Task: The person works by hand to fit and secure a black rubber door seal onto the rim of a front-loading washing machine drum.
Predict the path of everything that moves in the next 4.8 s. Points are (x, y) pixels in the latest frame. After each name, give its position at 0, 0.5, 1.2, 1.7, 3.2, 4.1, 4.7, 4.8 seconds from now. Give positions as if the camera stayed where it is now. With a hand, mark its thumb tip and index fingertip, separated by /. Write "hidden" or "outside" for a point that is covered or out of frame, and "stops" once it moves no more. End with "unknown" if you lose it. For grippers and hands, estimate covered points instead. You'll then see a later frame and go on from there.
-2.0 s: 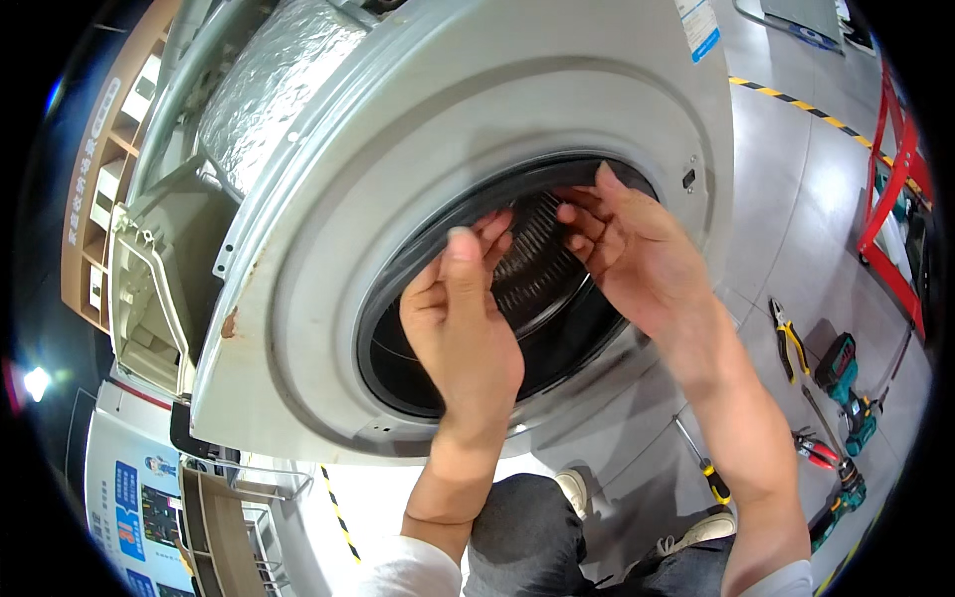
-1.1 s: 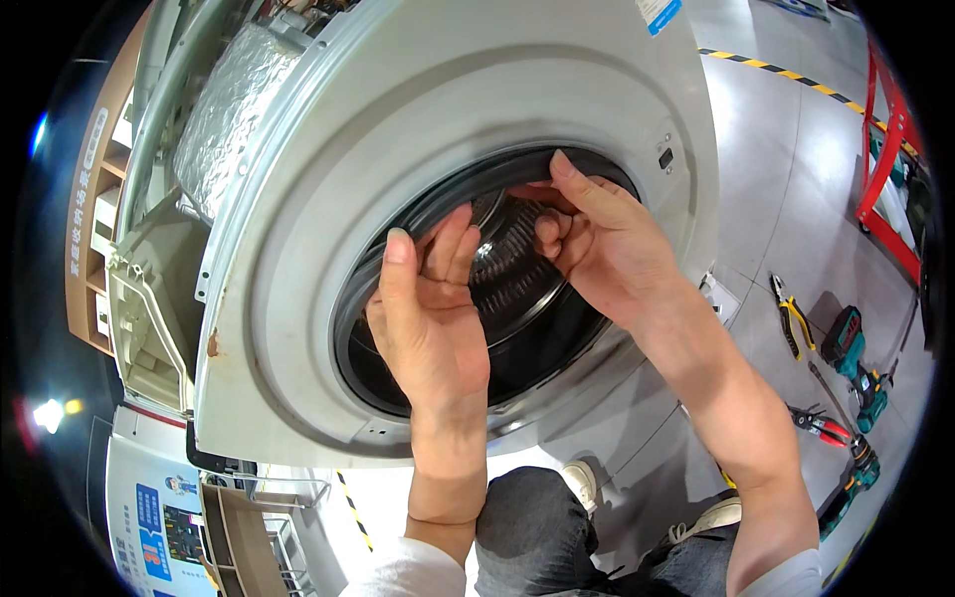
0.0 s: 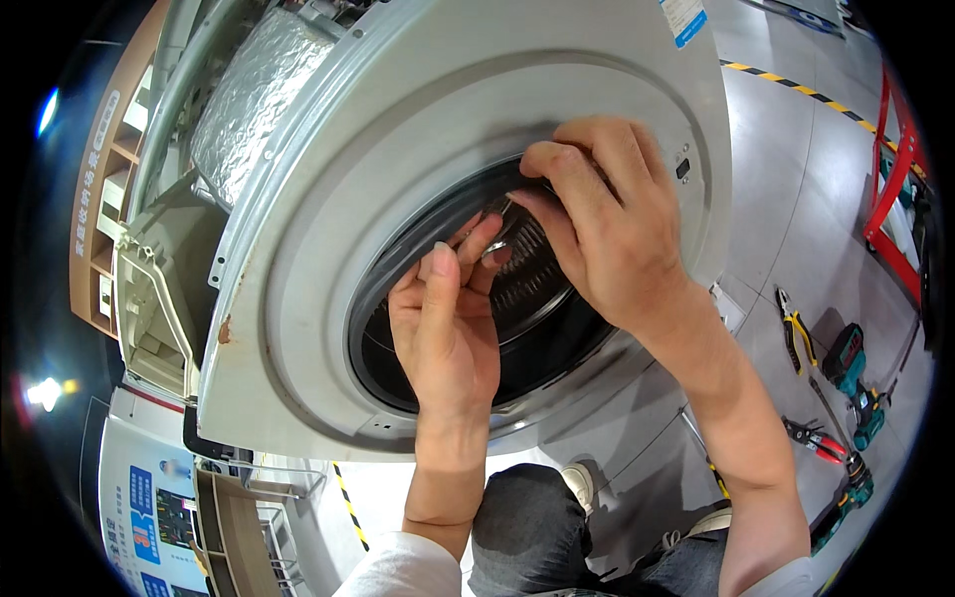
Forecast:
black rubber door seal: (498, 278) (501, 276) (500, 283) (506, 273) (527, 269) (555, 275) (550, 273) (546, 274)
left hand: (439, 251)/(451, 219) (457, 275)/(442, 220) (450, 219)/(445, 206) (438, 199)/(435, 183) (498, 173)/(489, 153) (514, 176)/(525, 139) (517, 166)/(530, 149) (517, 165)/(529, 150)
right hand: (537, 191)/(540, 165) (547, 218)/(551, 202) (563, 175)/(555, 156) (547, 166)/(547, 155) (570, 157)/(585, 150) (597, 190)/(616, 176) (593, 213)/(605, 190) (593, 211)/(605, 193)

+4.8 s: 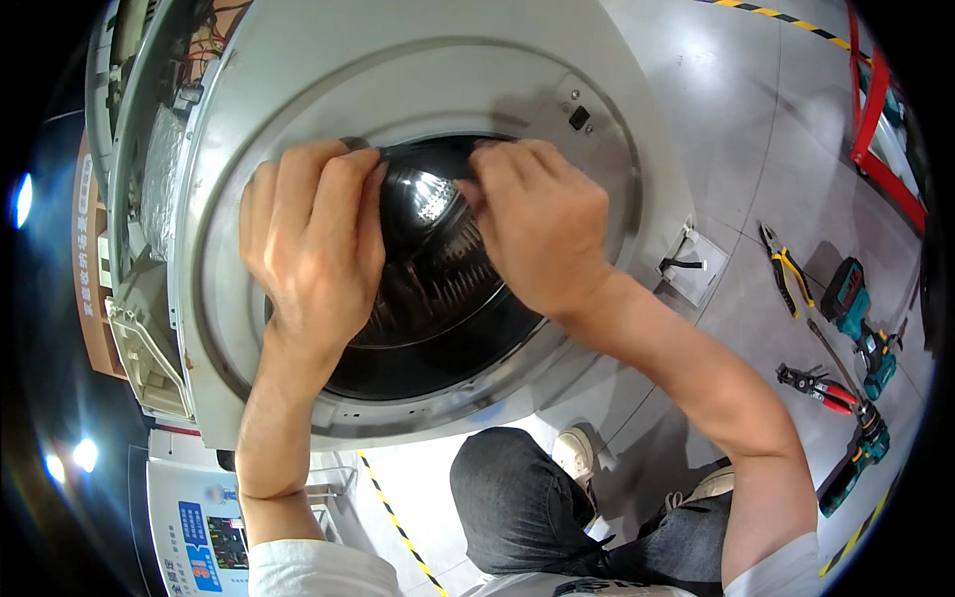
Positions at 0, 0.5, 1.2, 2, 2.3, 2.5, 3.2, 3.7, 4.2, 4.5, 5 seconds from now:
black rubber door seal: (425, 266) (423, 268) (425, 268) (426, 259) (435, 253) (438, 248) (447, 264) (412, 261) (407, 262) (376, 267) (343, 299)
left hand: (370, 173)/(369, 159) (372, 176)/(368, 166) (365, 154)/(360, 142) (390, 157)/(397, 132) (412, 154)/(425, 126) (406, 147)/(416, 130) (369, 166)/(379, 139) (316, 221)/(306, 195) (284, 271)/(272, 250) (291, 306)/(273, 289) (399, 370)/(405, 353)
right hand: (478, 189)/(485, 168) (481, 184)/(478, 171) (498, 160)/(490, 149) (504, 142)/(508, 129) (513, 144)/(516, 130) (510, 133)/(515, 125) (504, 157)/(519, 142) (469, 139)/(476, 122) (443, 151)/(443, 129) (426, 170)/(416, 131) (369, 255)/(344, 228)

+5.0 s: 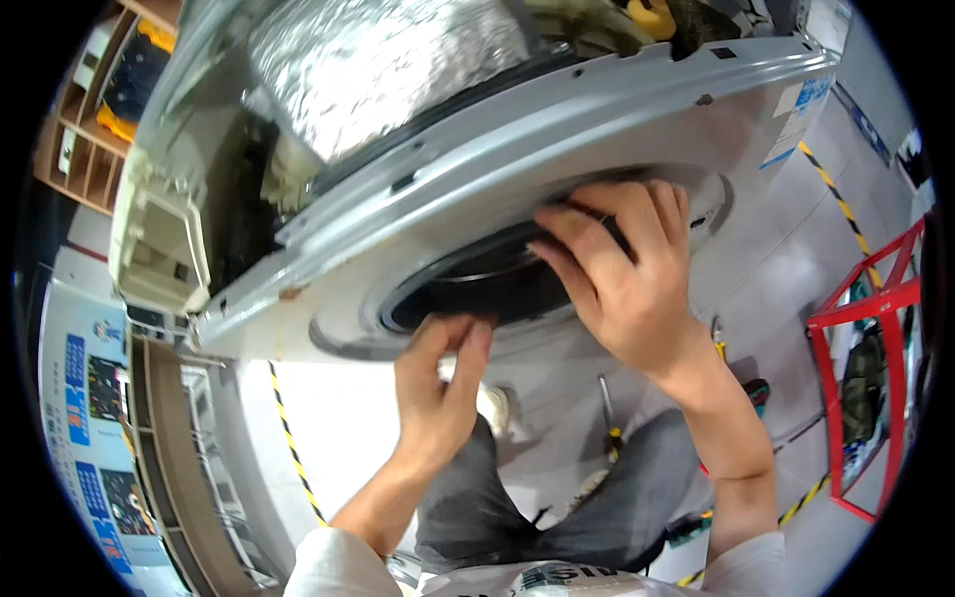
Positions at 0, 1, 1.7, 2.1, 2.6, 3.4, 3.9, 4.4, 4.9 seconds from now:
black rubber door seal: (507, 272) (491, 283) (469, 283) (460, 286) (463, 289) (456, 294) (465, 287) (463, 286) (468, 280)
left hand: (486, 334)/(485, 315) (447, 264)/(459, 238) (452, 283)/(449, 253) (443, 282)/(442, 269) (457, 273)/(453, 233) (455, 274)/(456, 241) (457, 266)/(454, 249) (452, 262)/(453, 230) (469, 266)/(460, 233)
right hand: (552, 247)/(555, 216) (546, 250)/(548, 251) (572, 203)/(528, 234) (527, 241)/(503, 223) (541, 250)/(516, 218) (539, 257)/(513, 236) (594, 224)/(585, 200) (587, 251)/(553, 208) (583, 238)/(561, 201)

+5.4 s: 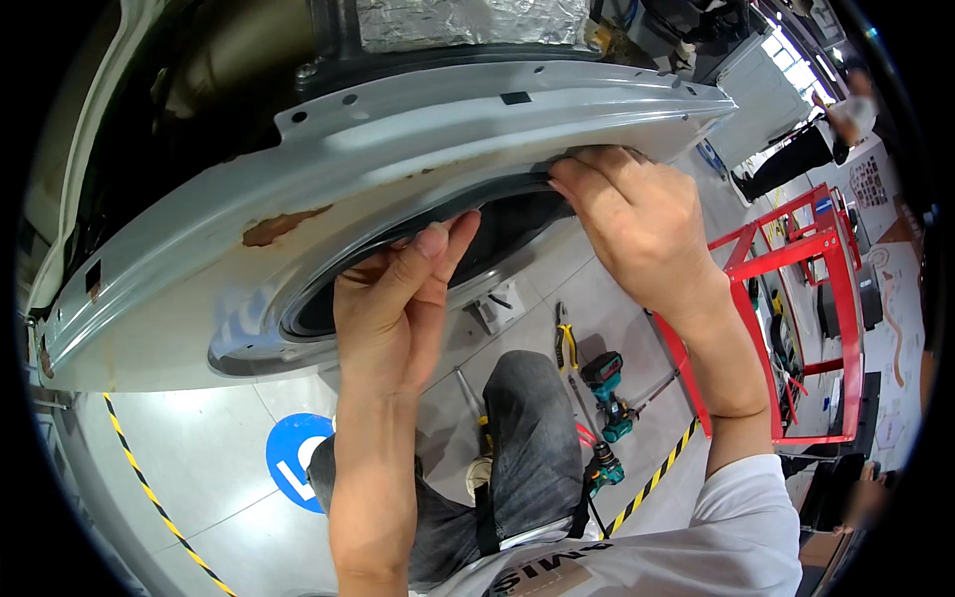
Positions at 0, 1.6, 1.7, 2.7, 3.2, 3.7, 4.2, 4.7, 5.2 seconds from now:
black rubber door seal: (445, 246) (393, 271) (393, 270) (426, 250) (444, 245) (445, 249) (408, 258) (389, 269) (390, 269)
left hand: (417, 238)/(422, 203) (335, 300)/(336, 279) (336, 302)/(336, 280) (343, 270)/(338, 253) (331, 283)/(336, 272) (323, 277)/(323, 277) (327, 288)/(329, 271) (346, 286)/(337, 278) (355, 276)/(344, 256)
right hand: (573, 206)/(565, 175) (405, 261)/(393, 226) (405, 258)/(394, 226) (375, 267)/(359, 257) (360, 275)/(356, 263) (384, 273)/(402, 275) (427, 253)/(426, 230) (433, 267)/(434, 247) (435, 258)/(436, 241)

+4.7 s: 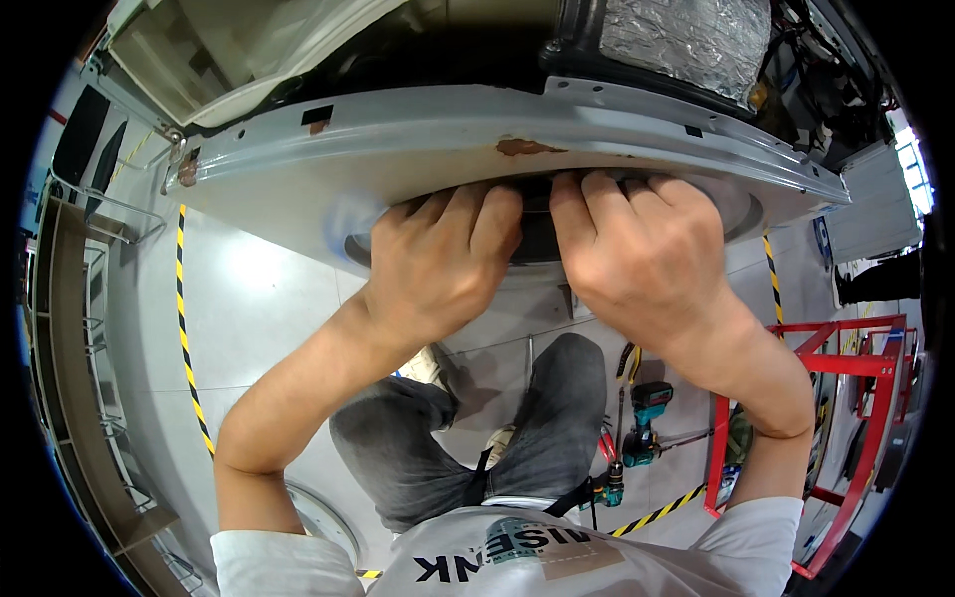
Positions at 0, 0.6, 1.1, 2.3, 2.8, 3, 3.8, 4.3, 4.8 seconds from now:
black rubber door seal: (540, 216) (542, 217) (564, 217) (589, 216) (575, 209) (563, 216) (556, 208) (545, 209) (535, 206)
left hand: (496, 217)/(495, 207) (507, 212)/(510, 192) (468, 209)/(484, 194) (448, 207)/(454, 197) (451, 194)/(448, 197) (445, 188)/(441, 191) (436, 196)/(432, 199) (439, 197)/(430, 193) (438, 189)/(429, 182)
right hand: (576, 229)/(583, 214) (581, 223)/(587, 210) (623, 219)/(627, 192) (477, 204)/(486, 188) (463, 196)/(464, 184) (461, 194)/(462, 182) (440, 198)/(449, 182) (434, 215)/(445, 190) (420, 221)/(428, 211)

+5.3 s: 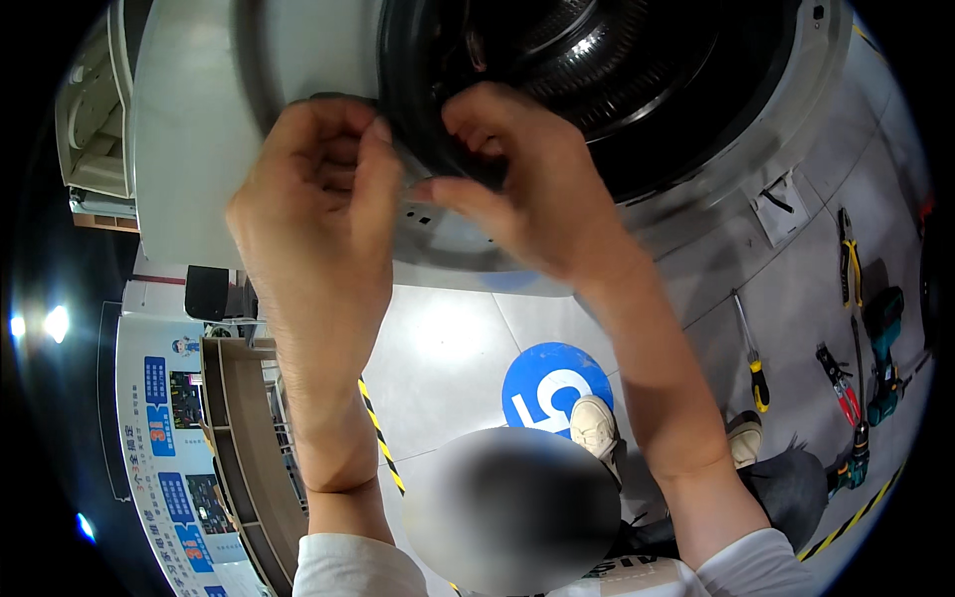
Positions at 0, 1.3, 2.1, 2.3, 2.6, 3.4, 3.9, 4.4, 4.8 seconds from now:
black rubber door seal: (585, 67) (576, 23) (600, 48) (601, 46) (592, 55) (600, 61) (600, 73) (595, 81) (581, 61)
left hand: (382, 128)/(374, 126) (398, 138)/(384, 134) (431, 189)/(427, 185) (429, 186)/(420, 185) (423, 195)/(414, 199) (451, 200)/(445, 197) (453, 201)/(444, 201) (441, 205)/(435, 203) (446, 211)/(440, 210)
right hand: (431, 189)/(459, 150) (439, 106)/(453, 91) (464, 178)/(470, 151) (463, 179)/(469, 151) (455, 185)/(469, 167) (493, 192)/(497, 168) (502, 188)/(500, 175) (483, 198)/(489, 175) (463, 188)/(475, 169)

